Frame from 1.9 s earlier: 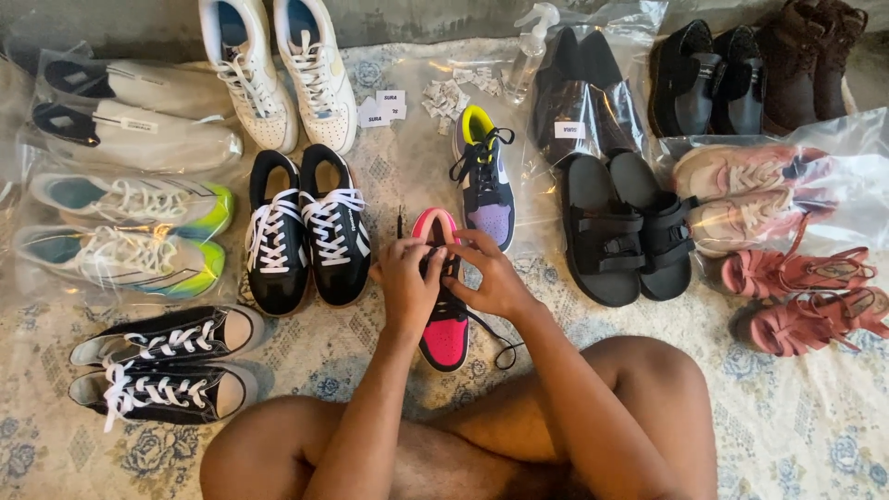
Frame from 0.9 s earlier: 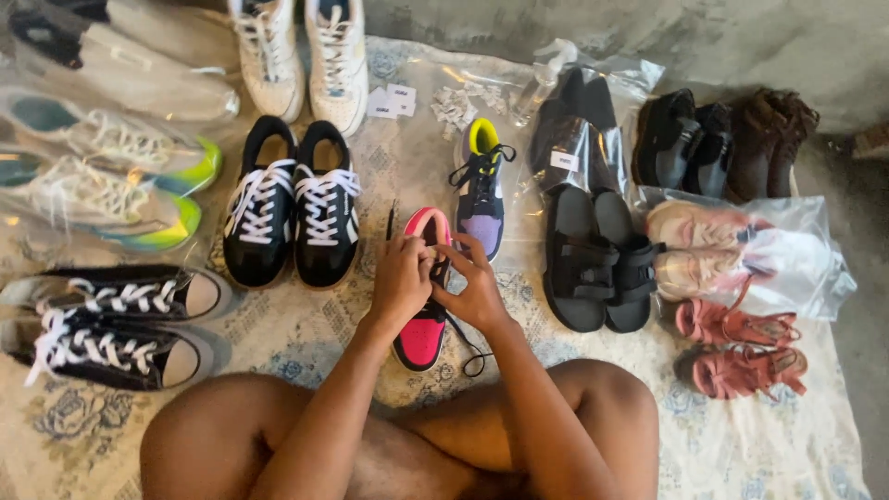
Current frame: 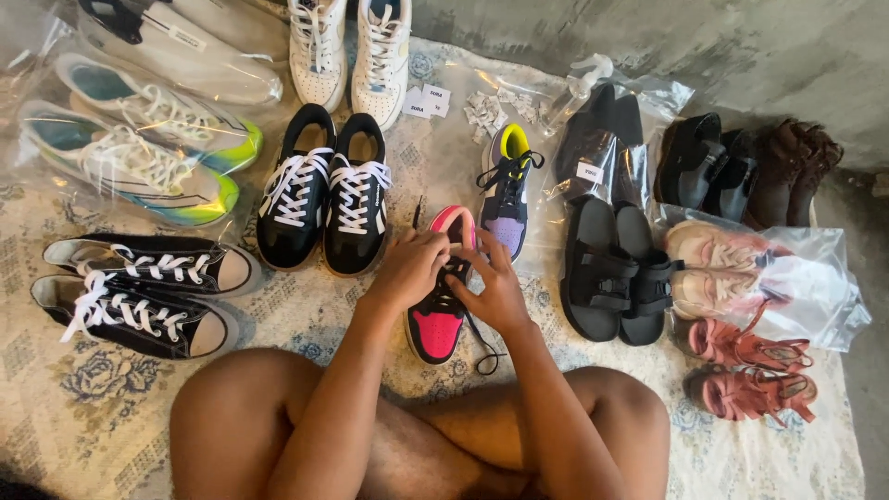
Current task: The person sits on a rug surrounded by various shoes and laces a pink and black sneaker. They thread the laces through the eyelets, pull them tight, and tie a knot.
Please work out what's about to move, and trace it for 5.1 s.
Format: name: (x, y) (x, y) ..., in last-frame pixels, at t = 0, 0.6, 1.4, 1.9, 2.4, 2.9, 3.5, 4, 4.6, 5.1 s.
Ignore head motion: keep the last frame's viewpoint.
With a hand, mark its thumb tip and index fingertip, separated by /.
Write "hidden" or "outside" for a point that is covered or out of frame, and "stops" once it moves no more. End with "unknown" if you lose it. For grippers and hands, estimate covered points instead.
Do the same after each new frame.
black shoelace: (469, 322) (447, 285) (452, 274) (469, 286) (472, 284) (447, 284) (450, 274) (449, 278) (443, 278) (442, 279)
left hand: (446, 258)/(442, 259) (437, 258)/(428, 262) (579, 345)/(576, 344) (475, 294)/(477, 267) (516, 332)/(513, 334) (445, 289)/(458, 302) (433, 260)/(434, 261) (424, 254)/(420, 262) stops
right hand: (447, 277)/(455, 251) (442, 300)/(466, 293) (456, 295)/(458, 293) (495, 302)/(488, 321) (564, 292)/(512, 284) (461, 306)/(456, 306) (446, 307)/(456, 311) (472, 257)/(461, 249) (451, 254)/(439, 248) (450, 255)/(440, 251)

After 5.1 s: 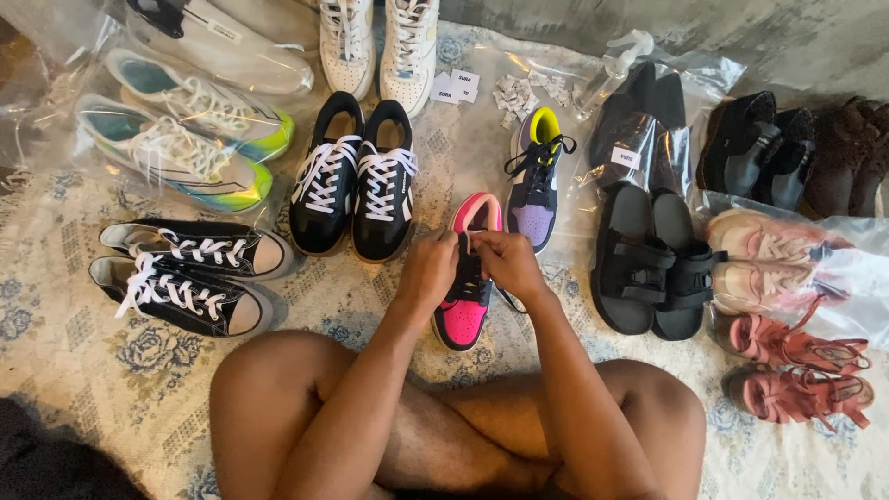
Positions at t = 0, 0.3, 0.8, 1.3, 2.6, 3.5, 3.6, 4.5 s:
black shoelace: (471, 271) (468, 271) (470, 272) (471, 275) (500, 249) (514, 249) (515, 248) (524, 247)
left hand: (456, 246)/(456, 251) (453, 247)/(461, 246) (469, 251)/(464, 244) (475, 250)/(471, 230) (471, 263)/(489, 213) (468, 263)/(474, 214) (466, 264)/(471, 225) (460, 245)/(467, 232)
right hand: (480, 246)/(470, 242) (478, 251)/(467, 245) (477, 250)/(465, 241) (482, 248)/(479, 246) (571, 259)/(568, 256) (645, 269)/(637, 267) (653, 268)/(644, 265) (714, 278)/(715, 276)

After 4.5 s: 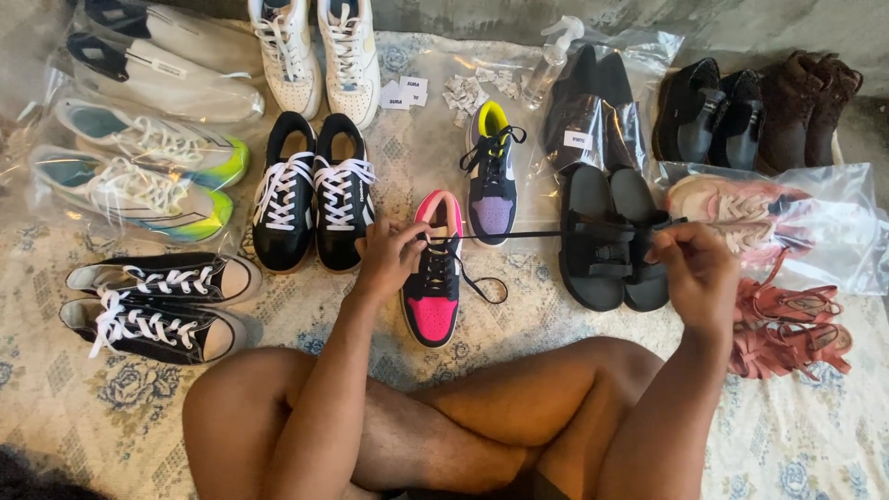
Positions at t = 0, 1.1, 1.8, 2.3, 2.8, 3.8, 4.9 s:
black shoelace: (479, 237) (453, 254) (392, 264) (421, 267) (419, 267) (419, 280) (435, 257)
left hand: (423, 245)/(429, 231) (427, 244)/(431, 229) (430, 256)/(433, 260) (424, 269)/(425, 269) (423, 273)/(424, 275) (406, 308)/(415, 319) (441, 218)/(434, 211)
right hand: (660, 242)/(661, 240) (641, 326)/(642, 319) (377, 437)/(379, 424) (455, 257)/(471, 254) (454, 255)/(462, 257) (436, 306)/(439, 319) (460, 218)/(445, 204)

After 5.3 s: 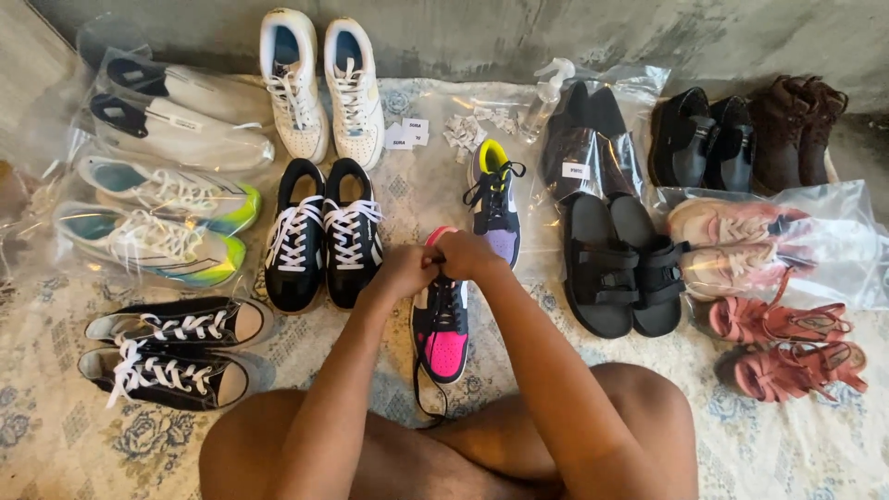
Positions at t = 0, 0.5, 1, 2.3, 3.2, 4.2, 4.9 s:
pink and black sneaker: (442, 311) (437, 316) (448, 307) (448, 302) (444, 296) (448, 278) (420, 284)
left hand: (440, 271)/(438, 266) (432, 267)/(433, 253) (476, 322)/(431, 266) (472, 316)/(428, 270) (469, 307)/(425, 266) (444, 275)/(408, 230) (388, 295)/(377, 275)
right hand: (443, 268)/(445, 260) (445, 281)/(453, 279) (446, 278)/(460, 283) (450, 273)/(463, 279) (455, 279)/(448, 254) (425, 326)/(478, 265) (454, 322)/(452, 263)

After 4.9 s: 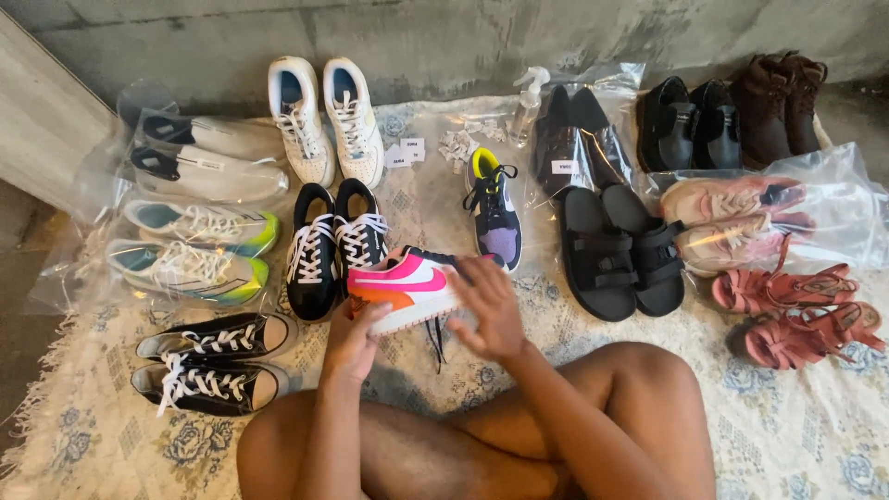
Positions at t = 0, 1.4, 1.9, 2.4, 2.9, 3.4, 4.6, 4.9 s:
pink and black sneaker: (414, 289) (435, 308) (438, 288) (437, 299) (435, 306) (441, 322) stops
black shoelace: (436, 333) (440, 308) (434, 288) (428, 301) (425, 314) (439, 325) (450, 343) (450, 343)
left hand: (388, 304)/(378, 287) (393, 268)/(394, 262) (407, 251)/(407, 251) (431, 267)/(420, 257) (414, 267)/(421, 264) (425, 273)/(420, 247) (436, 290)/(436, 282) (430, 285)/(431, 281)
right hand: (447, 320)/(441, 267) (469, 290)/(468, 296) (445, 334)/(458, 342) (423, 356)/(435, 358) (426, 386)/(430, 392) (464, 359)/(480, 386) (448, 279)/(454, 283) (448, 279)/(450, 282)

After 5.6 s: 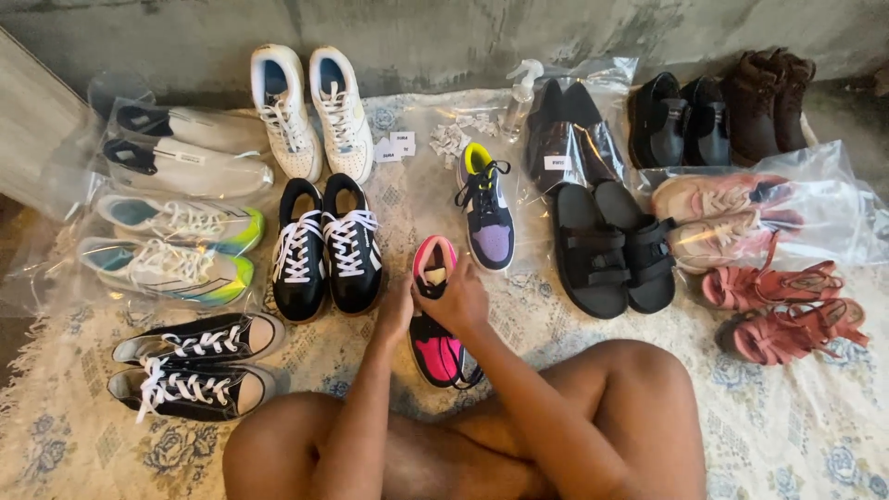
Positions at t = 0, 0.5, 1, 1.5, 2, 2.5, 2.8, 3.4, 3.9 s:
pink and black sneaker: (436, 314) (444, 303) (441, 293) (442, 318) (427, 264) (436, 302) (437, 306) stops
black shoelace: (443, 347) (443, 347) (443, 347) (443, 347) (431, 251) (435, 288) (441, 284) (436, 296) (434, 291)
left hand: (411, 278)/(421, 288) (373, 244)/(393, 269) (410, 309)/(418, 296) (410, 326)/(422, 309) (431, 304)/(421, 287) (453, 349)/(439, 338) (453, 360)/(426, 346) (439, 292)/(435, 309) (422, 261)/(432, 266)
right hand: (412, 294)/(461, 252) (450, 334)/(424, 264) (480, 323)/(474, 262) (473, 320)/(474, 310) (446, 266)/(449, 273) (446, 279)/(456, 290) (443, 251)/(473, 258) (439, 307)/(446, 288) (446, 276)/(442, 283)

